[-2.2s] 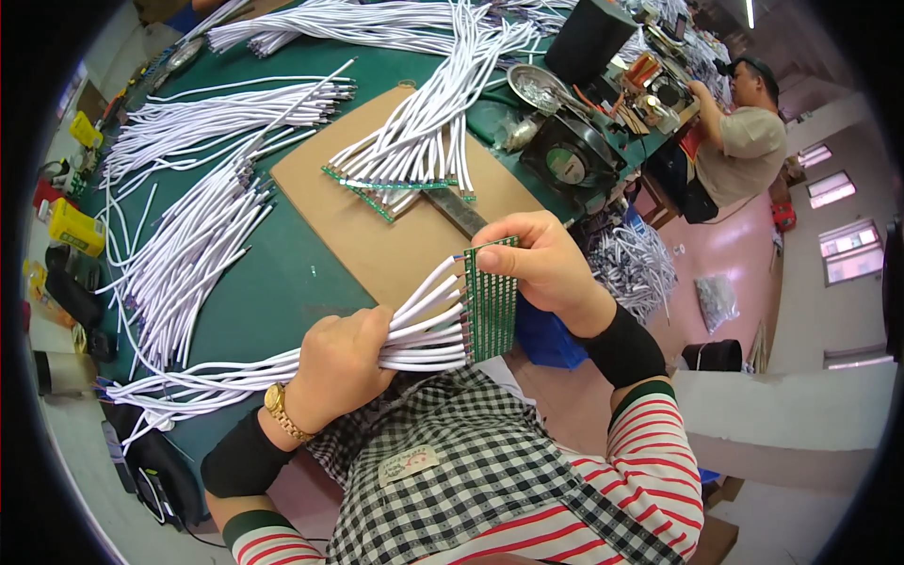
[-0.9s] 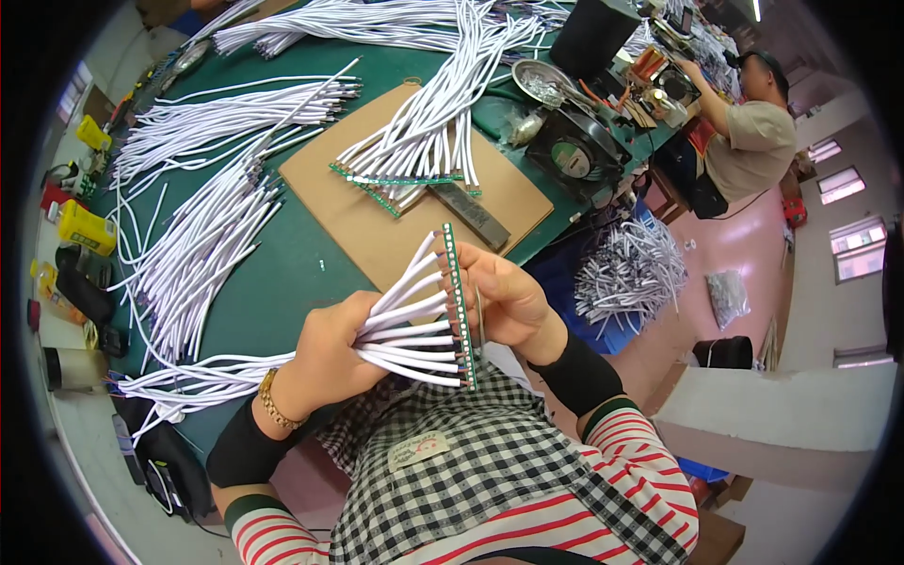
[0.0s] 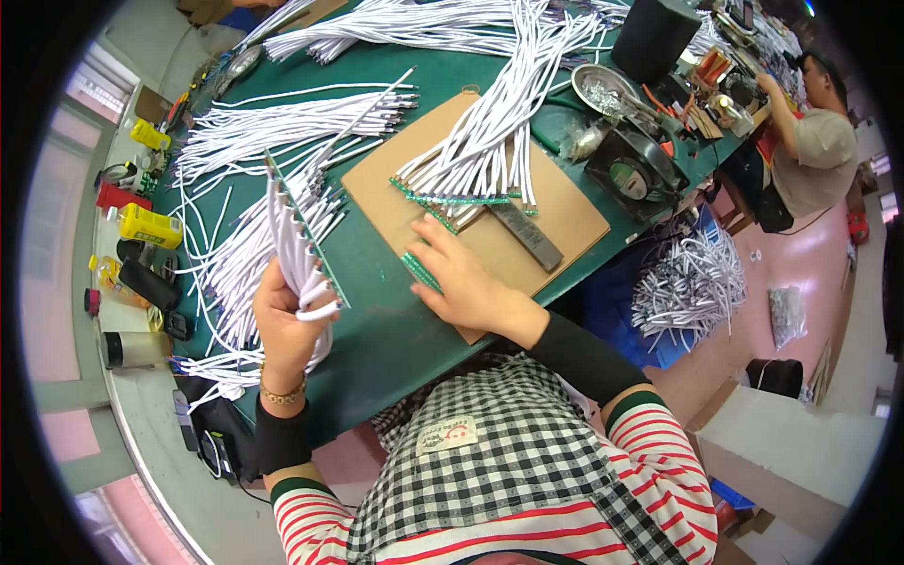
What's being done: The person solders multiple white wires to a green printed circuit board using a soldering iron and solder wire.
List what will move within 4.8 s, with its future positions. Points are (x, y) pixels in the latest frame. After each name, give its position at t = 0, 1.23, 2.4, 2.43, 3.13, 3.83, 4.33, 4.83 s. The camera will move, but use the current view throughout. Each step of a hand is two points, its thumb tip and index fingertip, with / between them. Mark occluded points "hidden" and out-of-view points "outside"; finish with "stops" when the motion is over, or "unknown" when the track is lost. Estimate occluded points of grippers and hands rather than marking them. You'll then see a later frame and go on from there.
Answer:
bundle of white wires soldered to a green strip: (299, 275) outside (508, 108) stops
handful of loose white wires: hidden hidden hidden hidden hidden (301, 112) (211, 55) (87, 109)
left hand: (328, 287)/(313, 252) outside (413, 84)/(403, 69) (386, 82)/(378, 70) (337, 120)/(352, 103) (345, 120)/(347, 110) (173, 14)/(189, 4) (93, 114)/(93, 101)
right hand: (418, 286)/(412, 252) (418, 372)/(409, 293) (424, 377)/(410, 302) (424, 380)/(411, 302) (426, 369)/(418, 295) (428, 353)/(421, 299) (433, 349)/(423, 294) (416, 366)/(403, 302)

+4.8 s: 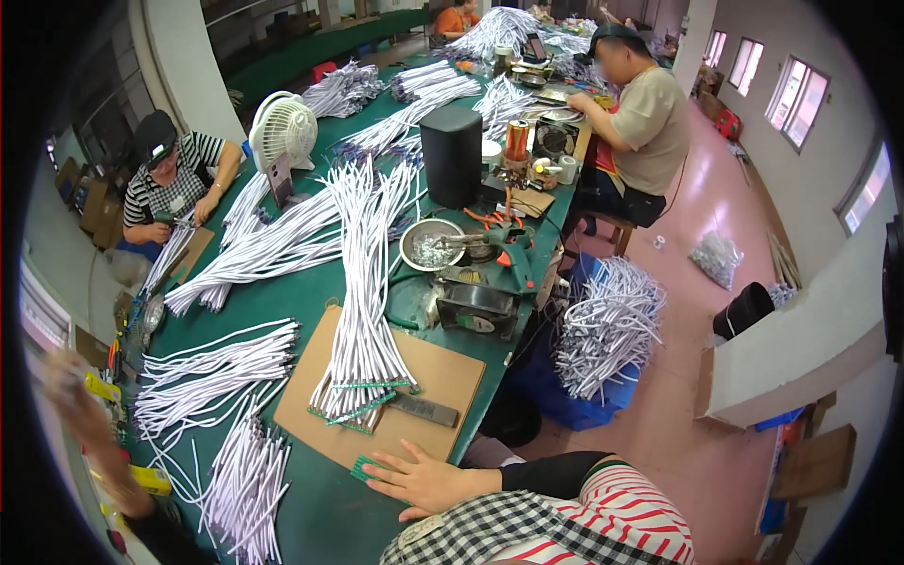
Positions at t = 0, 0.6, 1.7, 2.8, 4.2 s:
green printed circuit board: (366, 472) (366, 472) (366, 472) (407, 463) (413, 459)
handful of loose white wires: (64, 370) (255, 495) (277, 476) stops
left hand: (77, 384)/(70, 370) (346, 509)/(344, 494) (362, 460)/(357, 455) (371, 492)/(365, 500) (403, 536)/(398, 532)
right hand: (403, 520)/(371, 481) (411, 510)/(381, 470) (443, 506)/(415, 483) (426, 500)/(409, 487) (415, 524)/(411, 524)

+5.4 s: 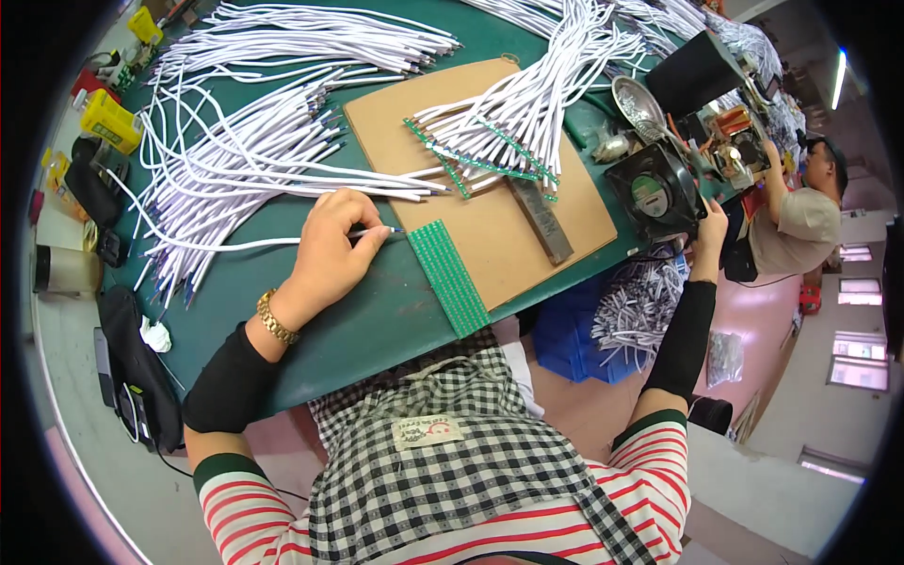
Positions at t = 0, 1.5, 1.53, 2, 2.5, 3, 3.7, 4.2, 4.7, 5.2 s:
green soldering gun: hidden (491, 219) (492, 219) (492, 214) (496, 215) (551, 292) (514, 344) (513, 346) (554, 351) (540, 280)
left hand: (379, 234)/(368, 231) (389, 252)/(376, 251) (389, 253)/(375, 251) (390, 257)/(379, 257) (393, 257)/(378, 252) (395, 251)/(378, 251) stops
right hand: (694, 194)/(693, 192) (479, 251)/(454, 233) (480, 251)/(454, 233) (478, 249)/(451, 232) (475, 252)/(452, 231) (513, 339)/(509, 296) (488, 357)/(485, 353) (488, 358)/(487, 349) (500, 366)/(499, 353) (497, 317)/(494, 279)

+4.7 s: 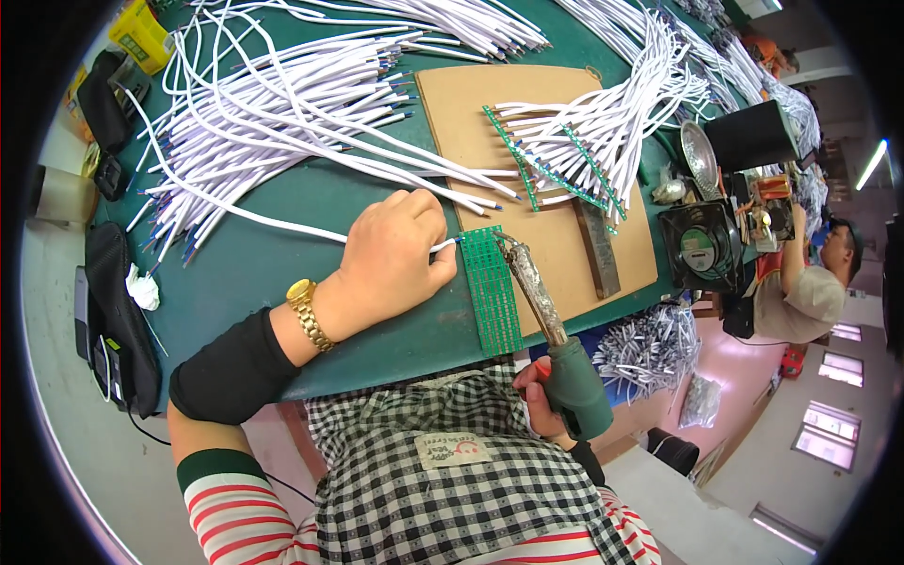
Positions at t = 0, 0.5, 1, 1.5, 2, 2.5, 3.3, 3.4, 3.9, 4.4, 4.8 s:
green soldering gun: (575, 379) (597, 315) (597, 286) (592, 286) (588, 286) (589, 288) (608, 309) (613, 339) (549, 394) stops
white wire: (254, 216) (251, 212) (291, 217) stops
white wire: hidden hidden (322, 149) (302, 229) (310, 220) (315, 221) (309, 222) (314, 219) (313, 224) stops
left hand: (443, 248)/(429, 243) (448, 246)/(433, 243) (451, 205)/(456, 191) (427, 275)/(426, 266) (433, 267)/(440, 260) (437, 259)/(440, 249) (437, 254)/(444, 251) (440, 255)/(445, 252) (438, 259)/(445, 253) (437, 259)/(442, 256) (442, 257)/(435, 260)
right hand: (517, 383)/(520, 371) (548, 345)/(550, 303) (553, 318)/(551, 281) unknown

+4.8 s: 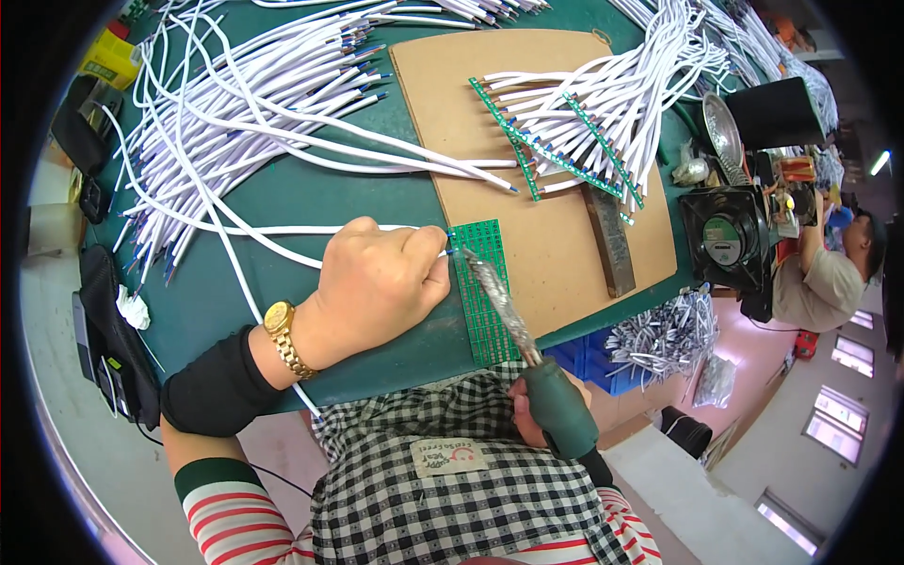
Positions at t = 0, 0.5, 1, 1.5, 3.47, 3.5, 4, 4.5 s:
green soldering gun: (557, 401) (611, 329) (611, 302) (610, 294) (606, 294) (606, 294) (582, 392) (551, 401)
white wire: (237, 271) (237, 271) (235, 260) (245, 250) (253, 215) (252, 213) (254, 210) (260, 214)
left hand: (432, 256)/(423, 262) (431, 252)/(423, 260) (271, 412)/(288, 387) (407, 315)/(406, 307) (427, 283)/(414, 285) (428, 284)/(416, 288) (427, 280)/(411, 290) (430, 281)/(418, 287)
right hand: (509, 398)/(516, 383) (550, 384)/(550, 326) (554, 347)/(556, 293) (553, 341)/(555, 287) (547, 349)/(543, 288) (547, 349)/(543, 288) (528, 394)/(532, 372) (515, 399)/(518, 391)

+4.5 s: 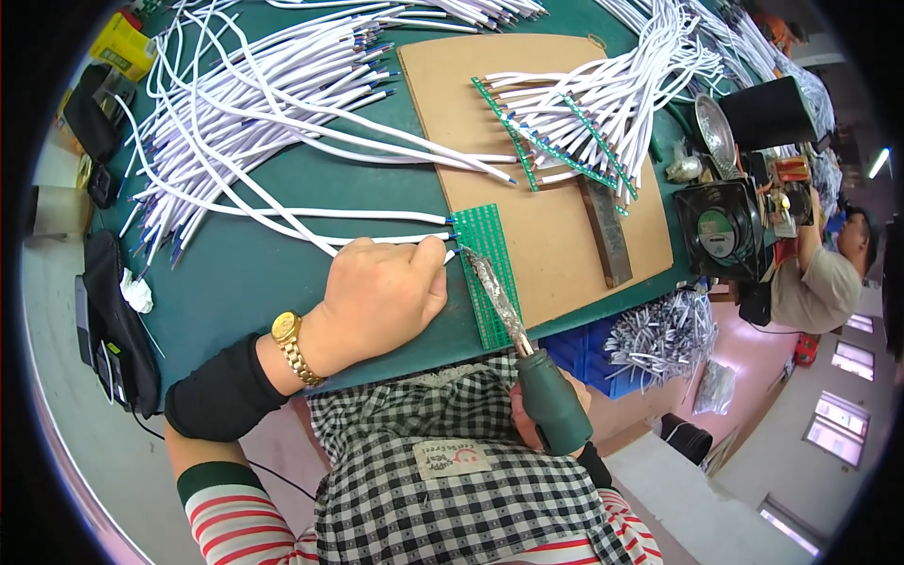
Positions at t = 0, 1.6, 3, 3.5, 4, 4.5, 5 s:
green soldering gun: (551, 395) (573, 401) (610, 310) (605, 297) (605, 296) (592, 374) (562, 397)
white wire: (268, 201) hidden (280, 186) stops
white wire: hidden (354, 117) (253, 195) (254, 200) stops
right hand: (514, 394)/(518, 386) (519, 402)/(524, 389) (571, 349)/(557, 292) (563, 345)/(547, 284) (556, 345)/(547, 283) (520, 396)/(535, 357) (513, 410)/(522, 388)

